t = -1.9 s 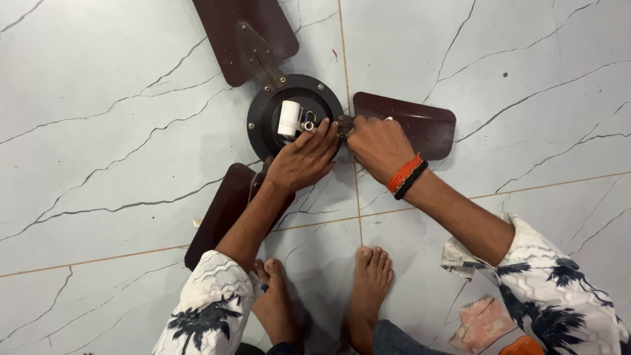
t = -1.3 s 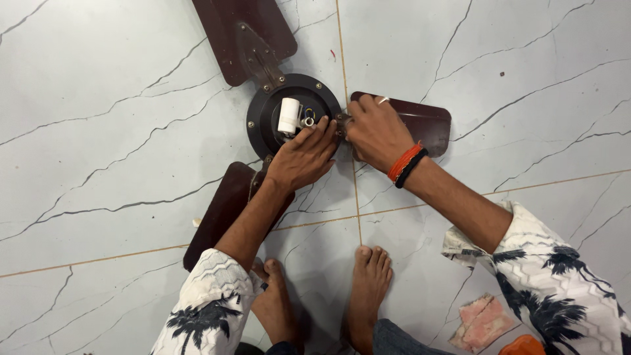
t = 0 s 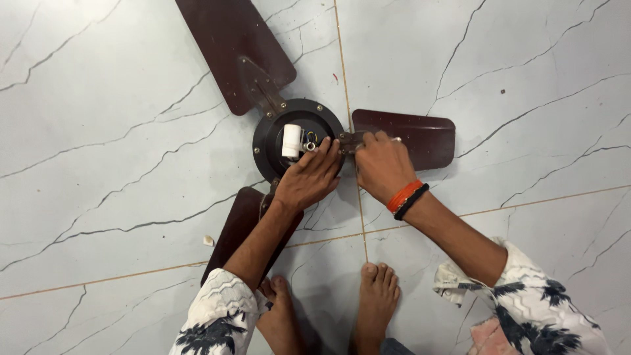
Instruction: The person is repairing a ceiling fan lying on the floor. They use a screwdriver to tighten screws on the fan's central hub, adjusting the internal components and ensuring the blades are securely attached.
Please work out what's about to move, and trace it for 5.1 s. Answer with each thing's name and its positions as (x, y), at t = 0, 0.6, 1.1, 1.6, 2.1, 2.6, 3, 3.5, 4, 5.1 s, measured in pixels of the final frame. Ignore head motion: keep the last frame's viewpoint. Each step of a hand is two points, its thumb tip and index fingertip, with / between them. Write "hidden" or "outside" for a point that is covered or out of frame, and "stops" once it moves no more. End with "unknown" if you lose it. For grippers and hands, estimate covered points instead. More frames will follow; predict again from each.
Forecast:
tester screwdriver with red cap: (392, 141) (389, 142) (386, 142) (395, 139) (394, 137) (392, 137) (391, 136) (388, 135) (370, 150) (368, 148)
left hand: (337, 176)/(335, 150) (337, 176)/(335, 148) (337, 176)/(334, 149) (337, 176)/(333, 149) (337, 177)/(334, 151) (338, 176)/(334, 150) (332, 162)/(334, 145) (340, 154)/(337, 146) (343, 150)/(338, 146) (349, 152)/(337, 147)
right hand: (365, 165)/(369, 160) (356, 157)/(367, 160) (361, 160)/(358, 153) (365, 162)/(358, 151) (360, 155)/(361, 152) (359, 154)/(358, 145) (352, 148)/(350, 140) (340, 147)/(341, 114) (359, 153)/(369, 152) (361, 153)/(365, 146)

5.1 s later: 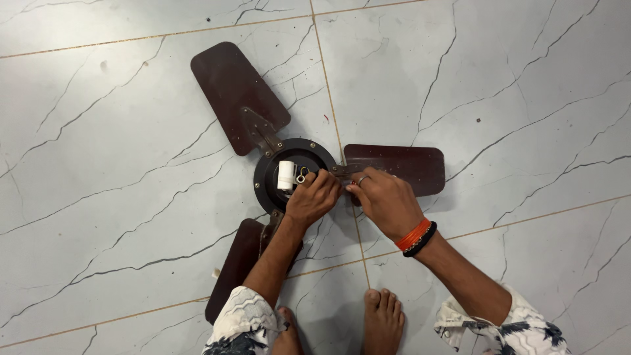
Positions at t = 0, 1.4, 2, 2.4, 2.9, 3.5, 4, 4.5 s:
right hand: (350, 188)/(353, 181) (349, 192)/(356, 183) (348, 191)/(355, 185) (349, 195)/(354, 185) (351, 197)/(353, 185) (362, 190)/(350, 180) (358, 187)/(352, 178) (349, 184)/(367, 181)

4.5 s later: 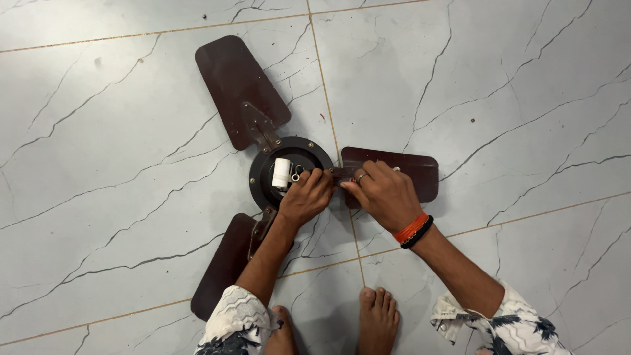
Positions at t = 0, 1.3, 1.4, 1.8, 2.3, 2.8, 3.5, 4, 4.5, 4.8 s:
tester screwdriver with red cap: (356, 179) (344, 183) (343, 184) hidden hidden hidden (352, 183) stops
right hand: (344, 185)/(362, 182) (343, 193)/(339, 179) (340, 190)/(343, 182) (356, 191)/(339, 186) (342, 190)/(341, 183) (352, 193)/(339, 188) (337, 191)/(358, 188) (342, 193)/(346, 183) (338, 189)/(363, 189) (339, 184)/(355, 181)

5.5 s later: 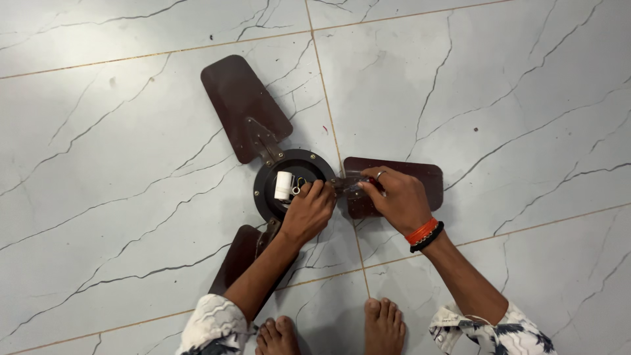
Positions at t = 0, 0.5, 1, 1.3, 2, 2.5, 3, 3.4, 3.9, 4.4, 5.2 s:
three-blade brown ceiling fan with black hub: (295, 188) (289, 192) (277, 194) (274, 194) (275, 188) stops
tester screwdriver with red cap: (365, 180) (354, 180) (334, 195) (333, 187) (343, 177) (337, 178) (332, 180) (329, 184) (327, 184) (324, 184) (320, 169)
left hand: (324, 202)/(327, 188) (301, 241)/(302, 226) (301, 206)/(303, 192) (309, 186)/(304, 185) (302, 164)/(300, 165) (302, 163)/(299, 165) (301, 163)/(298, 165) (306, 164)/(304, 165) (331, 167)/(324, 171) (319, 173)/(316, 156) (317, 173)/(312, 163)
right hand: (361, 183)/(365, 174) (346, 183)/(351, 173) (323, 200)/(326, 189) (320, 195)/(319, 187) (322, 187)/(321, 180) (319, 186)/(319, 180) (315, 188)/(315, 181) (315, 188)/(314, 181) (314, 191)/(317, 186) (316, 188)/(316, 183) (314, 185)/(315, 179)

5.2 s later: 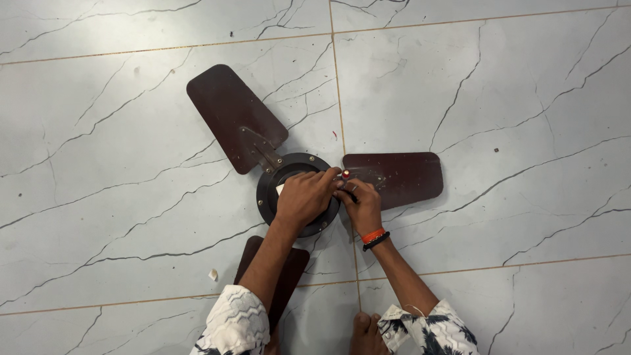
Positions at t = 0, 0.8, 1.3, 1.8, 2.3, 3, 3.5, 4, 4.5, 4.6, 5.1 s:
tester screwdriver with red cap: (343, 177) (346, 176) (345, 177) (345, 188) (346, 189) (345, 193) (351, 193) (357, 187) (356, 181) (356, 179) (344, 190)
left hand: (339, 182)/(335, 172) (329, 211)/(328, 205) (333, 222)/(336, 206) (344, 193)/(341, 168) (346, 192)/(341, 184) (347, 194)/(343, 187) (347, 198)/(346, 185) (347, 200)/(344, 167) (332, 206)/(345, 173) (332, 205)/(345, 171) (340, 194)/(342, 180)

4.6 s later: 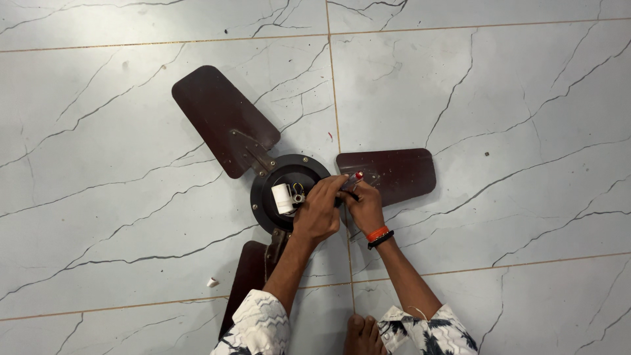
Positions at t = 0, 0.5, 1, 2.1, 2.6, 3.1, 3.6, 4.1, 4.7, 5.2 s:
tester screwdriver with red cap: (353, 181) (341, 192) (342, 197) (341, 197) (343, 193) (343, 195) (341, 196) (343, 197) (377, 178) (371, 185)
left hand: (329, 208)/(343, 174) (338, 197)/(339, 183) (341, 197)/(341, 183) (344, 195)/(339, 181) (342, 193)/(340, 182) (343, 194)/(340, 184) (344, 195)/(341, 183) (346, 197)/(341, 174) (333, 200)/(341, 167) (327, 223)/(333, 211)
right hand: (341, 193)/(339, 189) (340, 199)/(337, 190) (340, 196)/(339, 189) (338, 194)/(338, 193) (337, 195)/(337, 189) (338, 194)/(337, 190) (337, 194)/(339, 191) (338, 192)/(339, 192) (349, 182)/(350, 179) (346, 189)/(347, 186)

